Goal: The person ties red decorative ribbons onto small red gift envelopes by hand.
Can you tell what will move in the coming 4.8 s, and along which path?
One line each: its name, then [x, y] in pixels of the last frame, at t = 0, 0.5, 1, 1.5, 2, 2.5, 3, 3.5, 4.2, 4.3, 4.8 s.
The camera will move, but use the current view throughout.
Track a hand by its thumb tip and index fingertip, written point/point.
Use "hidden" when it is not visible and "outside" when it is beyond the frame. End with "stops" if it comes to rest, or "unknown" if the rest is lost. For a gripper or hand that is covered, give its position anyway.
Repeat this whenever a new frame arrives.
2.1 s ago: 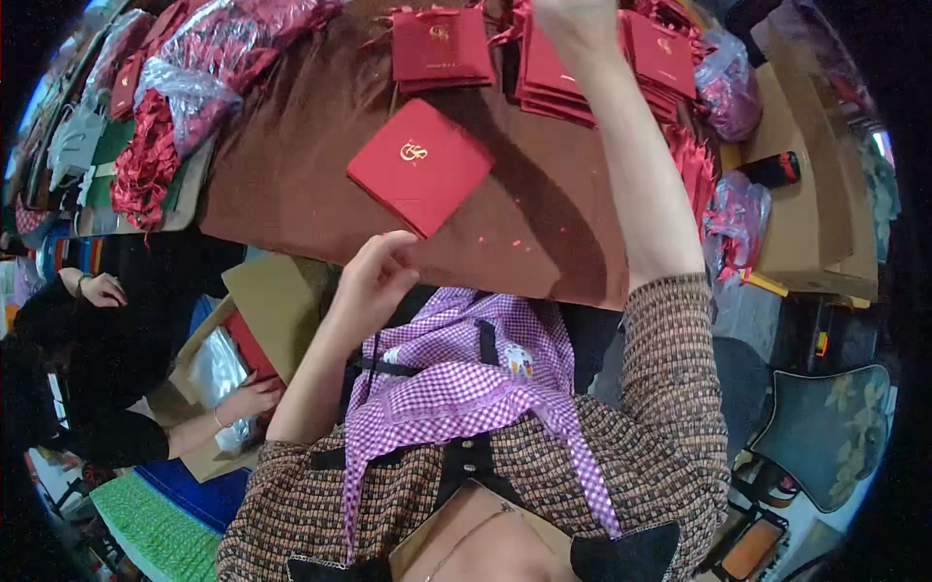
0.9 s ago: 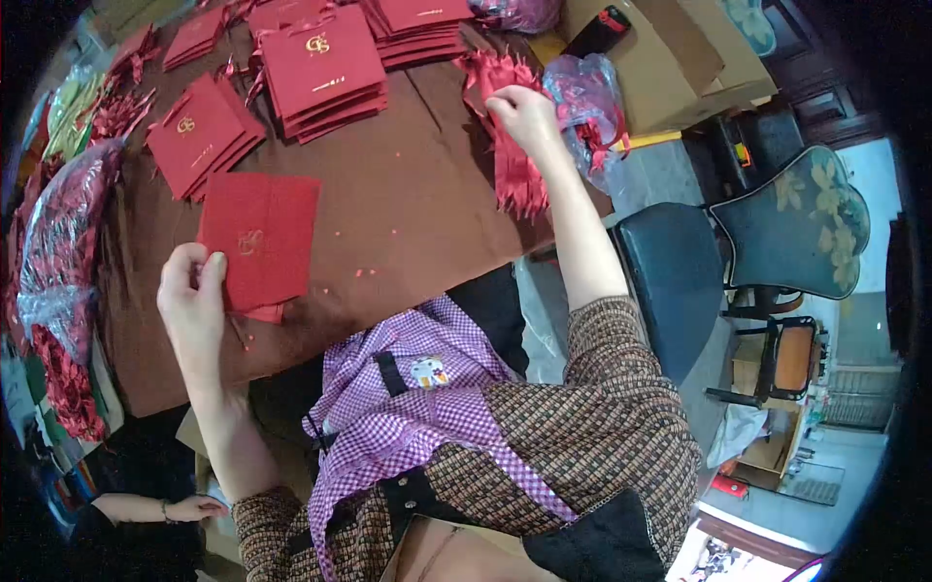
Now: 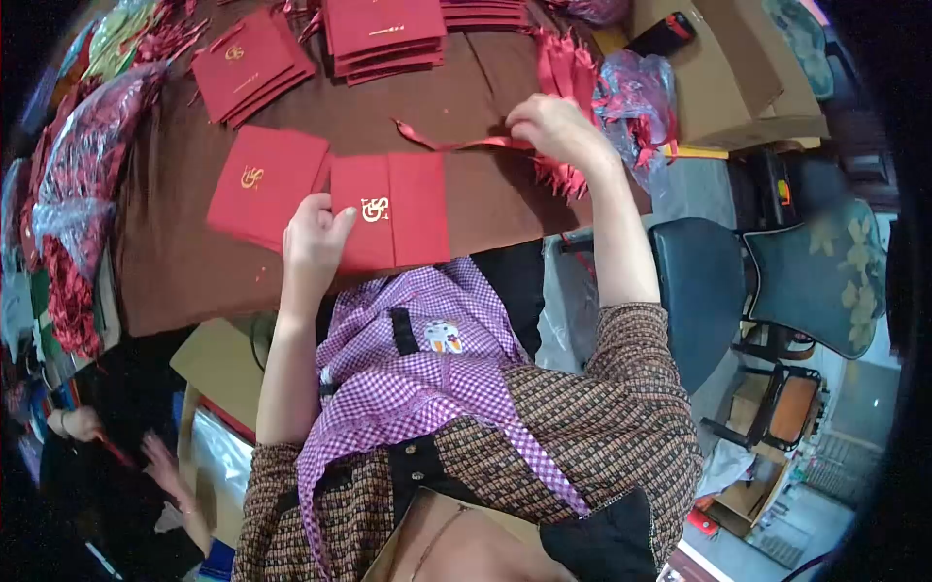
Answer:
red paper gift bag with gold logo: [387, 211] [390, 218] [395, 229] [391, 237] [401, 247] [405, 247] [407, 249] [410, 258] [407, 263] [408, 263] [415, 250]
red satin ribbon: [473, 144] [499, 129] [471, 143] [471, 155] [466, 159] [455, 164] [446, 195] [480, 177] [487, 190] [489, 188] [417, 226]
left hand: [345, 213]/[330, 209] [350, 222]/[340, 209] [361, 228]/[354, 205] [357, 230]/[350, 203] [366, 235]/[363, 191] [380, 246]/[374, 200] [385, 252]/[377, 207] [384, 255]/[384, 212] [380, 226]/[387, 206] [382, 225]/[386, 207] [379, 229]/[379, 219]
right hand: [515, 129]/[515, 121] [409, 131]/[413, 122] [393, 193]/[387, 185] [392, 206]/[390, 200] [403, 213]/[398, 209] [411, 217]/[408, 212] [412, 224]/[410, 219] [406, 224]/[408, 219] [403, 226]/[400, 194] [400, 228]/[397, 197] [415, 201]/[413, 187]

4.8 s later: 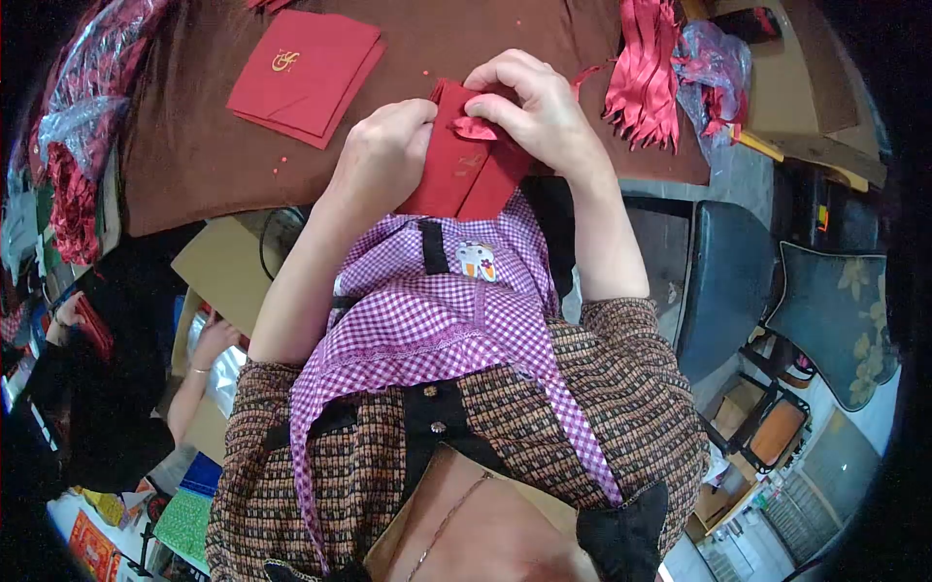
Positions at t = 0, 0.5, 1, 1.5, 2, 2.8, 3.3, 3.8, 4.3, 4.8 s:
red paper gift bag with gold logo: [466, 157] [485, 156] [492, 152] [494, 139] [494, 140] [472, 123] [482, 107] [484, 104] [478, 102] [471, 123]
red satin ribbon: [475, 129] [463, 110] [450, 92] [486, 96] [482, 98] [463, 78] [466, 81] [470, 83] [463, 73] [439, 72]
left hand: [429, 125]/[431, 115] [372, 108]/[374, 104] [334, 80]/[338, 76] [432, 137]/[417, 133] [424, 134]/[418, 125] [415, 131]/[416, 116] [421, 136]/[422, 120] [428, 137]/[425, 124] [424, 132]/[426, 119] [433, 136]/[429, 117]
right hand: [478, 102]/[478, 87] [505, 98]/[503, 97] [501, 89]/[500, 91] [541, 70]/[542, 62] [570, 101]/[589, 121] [481, 127]/[479, 117] [451, 136]/[461, 133] [452, 142]/[463, 139] [448, 144]/[456, 140] [474, 121]/[460, 95]

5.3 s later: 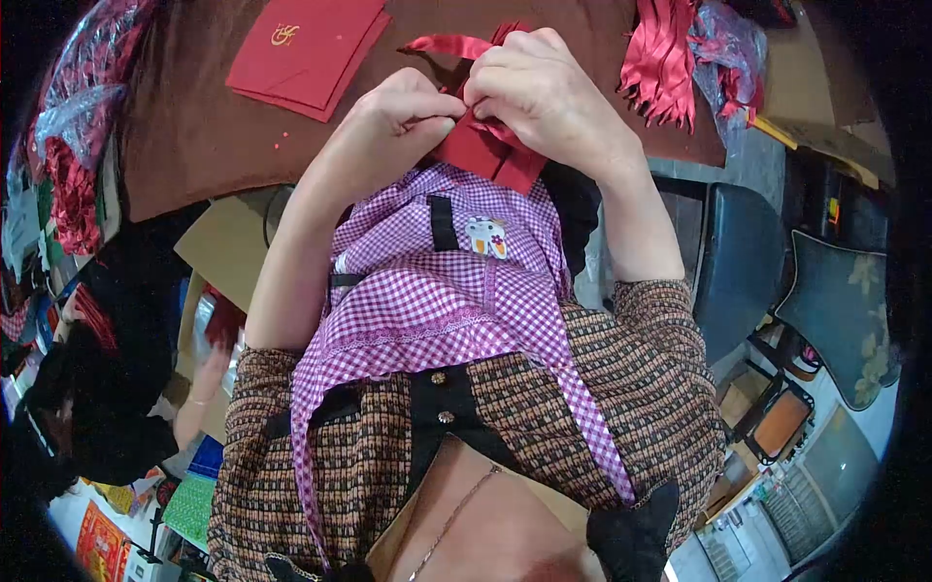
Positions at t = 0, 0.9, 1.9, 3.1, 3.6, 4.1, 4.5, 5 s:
red paper gift bag with gold logo: [492, 134] [483, 156] [511, 145] [472, 72] [470, 77] [473, 94] [477, 100] [481, 97]
red satin ribbon: [488, 128] [485, 154] [467, 86] [384, 98] [404, 17] [384, 24] [385, 34] [391, 36]
red satin ribbon: hidden hidden hidden hidden hidden [649, 69] [637, 67] [609, 11]
left hand: [441, 123]/[457, 108] [442, 127]/[446, 125] [337, 66]/[352, 55] [365, 9]/outside [425, 40]/[405, 29] [428, 59]/[420, 31] [433, 65]/[428, 41] [436, 68]/[430, 47]
right hand: [488, 107]/[486, 98] [485, 128]/[486, 121] [529, 110]/[534, 103] [636, 83]/[626, 67] [632, 82]/[632, 74] [646, 80]/[640, 71] [635, 68]/[636, 59] [589, 32]/[589, 19]

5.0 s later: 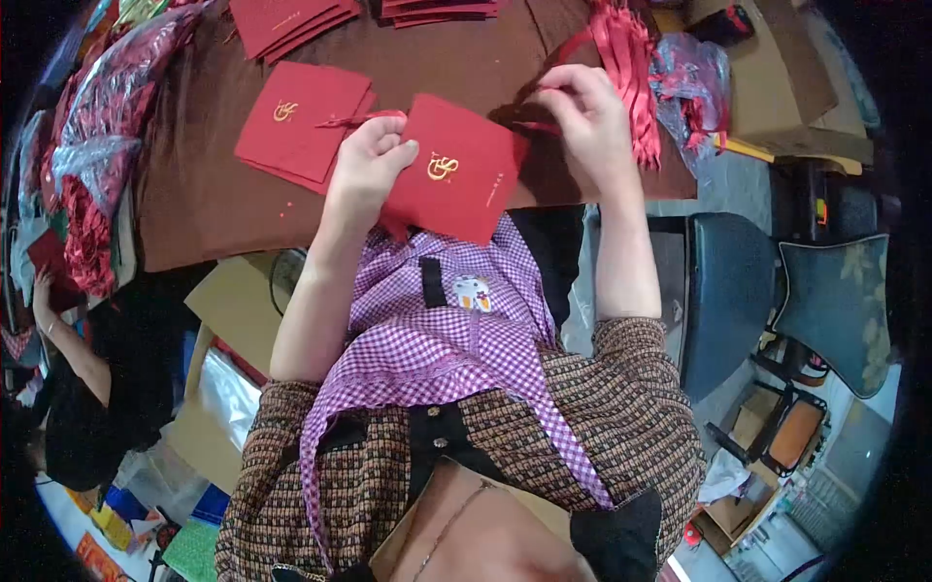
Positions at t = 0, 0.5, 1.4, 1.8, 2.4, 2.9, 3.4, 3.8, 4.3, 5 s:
red paper gift bag with gold logo: [454, 169] [442, 172] [455, 193] [457, 191] [468, 214] [453, 221] [470, 205] [478, 208] [470, 145] [462, 137]
red satin ribbon: [376, 116] [368, 116] [395, 133] [417, 124] [436, 136] [437, 150] [420, 129] [428, 136] [407, 86] [397, 105]
red satin ribbon: [561, 73] [538, 83] [540, 98] [566, 91] [576, 90] [471, 181] [473, 158] [496, 158] [495, 91] [468, 109]
left hand: [415, 144]/[410, 123] [417, 142]/[406, 121] [432, 161]/[431, 135] [429, 153]/[439, 136] [448, 178]/[452, 172] [406, 160]/[413, 155] [418, 188]/[414, 177] [417, 193]/[409, 189] [413, 134]/[411, 130] [414, 168]/[418, 144]
right hand: [544, 96]/[544, 84] [444, 134]/[447, 131] [453, 144]/[460, 141] [469, 153]/[478, 151] [483, 169]/[476, 150] [483, 175]/[480, 172] [484, 135]/[472, 124] [542, 128]/[565, 133] [604, 78]/[592, 58] [451, 166]/[450, 158]

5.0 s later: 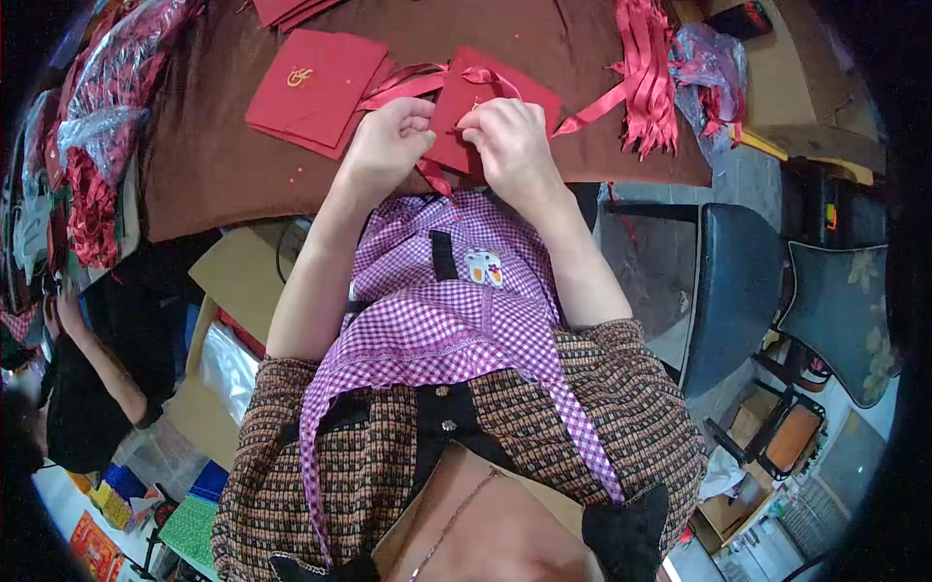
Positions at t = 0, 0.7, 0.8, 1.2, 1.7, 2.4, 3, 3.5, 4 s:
red paper gift bag with gold logo: [481, 105] [492, 95] [494, 96] [490, 92] [495, 94] [501, 97] [495, 86] [491, 96] [489, 102]
red satin ribbon: [415, 71] [438, 54] [440, 54] [433, 53] [438, 53] [446, 55] [436, 57] [429, 62] [422, 69]
red satin ribbon: [488, 77] [498, 67] [500, 68] [499, 64] [501, 68] [507, 74] [498, 77] [496, 78] [486, 83]

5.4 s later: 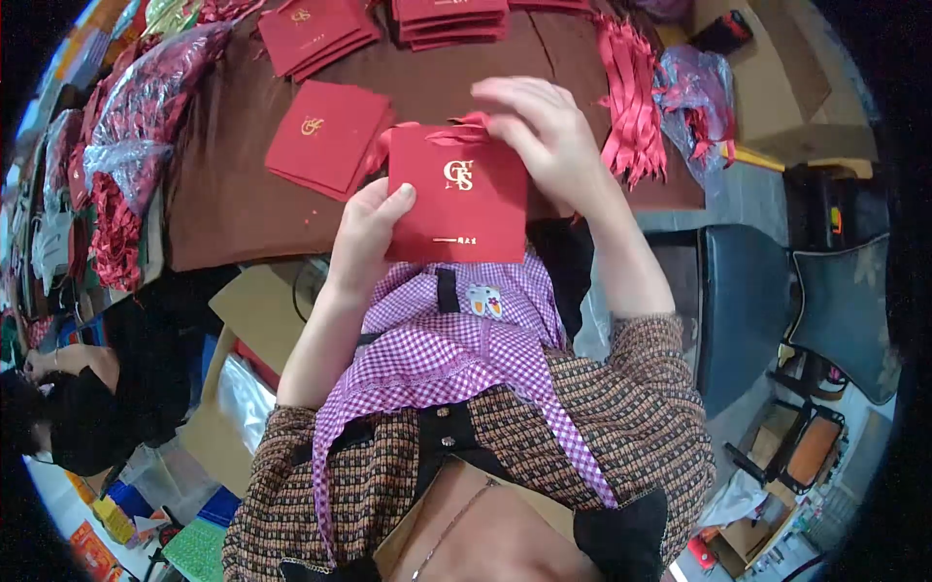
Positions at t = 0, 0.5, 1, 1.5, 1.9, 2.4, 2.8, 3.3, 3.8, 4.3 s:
red paper gift bag with gold logo: [457, 195] [410, 147] outside [300, 133] [344, 138] [356, 172] [248, 29] [286, 16] [315, 15] [319, 33]
red satin ribbon: [382, 148] hidden hidden hidden [286, 111] [306, 122] hidden hidden hidden hidden
red satin ribbon: [457, 137] [399, 107] outside [255, 102] [300, 101] [301, 133] outside outside outside outside
left hand: [409, 187]/[428, 181] [309, 169]/[363, 168] [206, 183]/[216, 170] [231, 68]/[285, 49] [274, 99]/[301, 118] [292, 117]/[293, 132] [199, 119]/[209, 115] [245, 58]/[252, 57] [299, 38]/[286, 31] [311, 26]/[298, 9]
right hand: [497, 118]/[489, 89] [500, 167]/[449, 142] outside [363, 134]/[321, 136] [414, 144]/[372, 141] [421, 188]/[379, 166] outside/[283, 4] [330, 4]/[291, 12] [327, 16]/outside [325, 24]/[328, 11]

